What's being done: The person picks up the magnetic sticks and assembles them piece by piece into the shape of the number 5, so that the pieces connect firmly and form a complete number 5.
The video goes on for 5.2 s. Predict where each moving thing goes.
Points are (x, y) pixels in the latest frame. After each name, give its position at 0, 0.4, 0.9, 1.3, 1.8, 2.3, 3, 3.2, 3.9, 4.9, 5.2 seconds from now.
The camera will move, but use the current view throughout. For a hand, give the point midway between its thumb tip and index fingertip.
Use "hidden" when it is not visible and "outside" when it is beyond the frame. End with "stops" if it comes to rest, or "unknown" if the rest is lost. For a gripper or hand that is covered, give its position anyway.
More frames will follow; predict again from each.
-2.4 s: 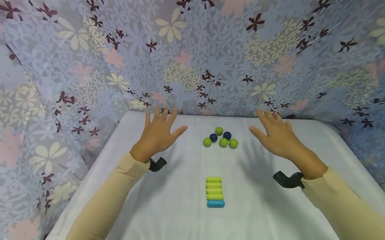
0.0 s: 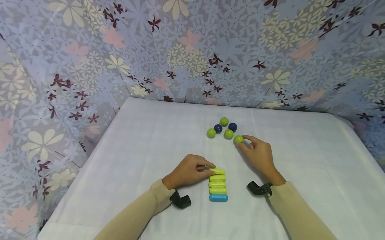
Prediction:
green magnetic ball: (239, 140) (238, 141) (238, 144) (238, 150) (235, 151) (234, 153) (233, 153) (234, 152) stops
lime magnetic stick: (217, 171) (217, 170) (217, 164) (216, 155) (218, 147) (220, 151) stops
green magnetic ball: (211, 133) (211, 133) (211, 133) (211, 133) (211, 133) (211, 133) (211, 133) (211, 133) (212, 133) (207, 137) (207, 142)
left hand: (219, 170) (219, 168) (219, 164) (219, 154) (221, 147) (222, 150) (223, 151) (222, 149) (217, 132) (214, 138) (213, 142)
right hand: (244, 140) (244, 141) (244, 145) (243, 149) (240, 151) stops

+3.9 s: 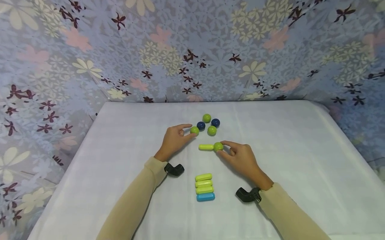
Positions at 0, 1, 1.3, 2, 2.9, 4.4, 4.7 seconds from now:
green magnetic ball: (194, 131) (190, 136) (189, 141) (192, 148) stops
left hand: (199, 130) (196, 136) (195, 140) (198, 147) (199, 148) (203, 174) (205, 176)

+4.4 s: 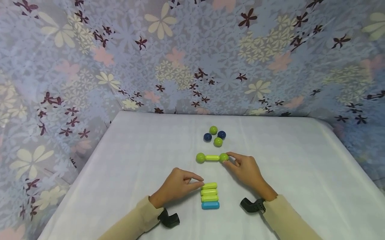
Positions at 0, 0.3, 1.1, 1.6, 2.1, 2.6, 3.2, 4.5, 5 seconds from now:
lime magnetic stick: (209, 185) (209, 186) (206, 178) (194, 165) (198, 165) stops
left hand: (209, 182) (210, 184) (207, 179) (196, 167) (201, 170) (204, 167) (206, 153) stops
right hand: (228, 158) (228, 158) (228, 157) (228, 158) (227, 158) (227, 157) (228, 155) (225, 138) (221, 140)

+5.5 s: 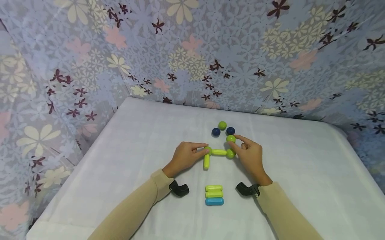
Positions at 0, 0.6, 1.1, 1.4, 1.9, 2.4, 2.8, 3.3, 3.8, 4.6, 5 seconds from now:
green magnetic ball: (231, 139) (217, 166) (207, 174) stops
left hand: (213, 148) (213, 148) (213, 148) (213, 148) (214, 148) (213, 148) (213, 148) (213, 147) (214, 160) (213, 175) (213, 175)
right hand: (235, 138) (222, 165) (212, 174) (209, 174) (209, 173) (209, 173) (210, 173) (212, 174) (220, 184) (221, 190) (222, 188)

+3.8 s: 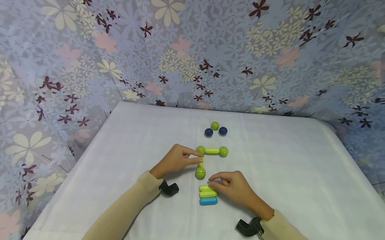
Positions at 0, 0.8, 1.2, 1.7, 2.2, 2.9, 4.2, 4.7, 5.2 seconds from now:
lime magnetic stick: (207, 189) (207, 188) (207, 186) (210, 182) (215, 173) stops
left hand: (207, 158) (206, 173) (207, 173) (207, 174) (206, 173) (207, 173) (207, 172) stops
right hand: (214, 182) (215, 187) (216, 185) (219, 182) (223, 173) (222, 172) (237, 133) (228, 127) (228, 129)

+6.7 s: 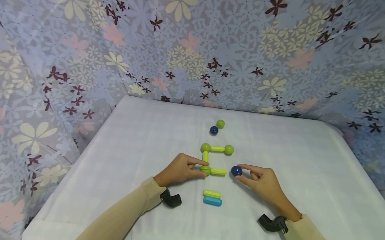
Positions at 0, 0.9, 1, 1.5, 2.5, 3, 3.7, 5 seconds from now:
lime magnetic stick: (212, 194) (212, 194) (212, 194) (212, 194) (212, 194) (211, 194) (216, 190) (235, 183)
right hand: (241, 171) (235, 174) (235, 173) (236, 172) (222, 191) (220, 195) (224, 193) (241, 190)

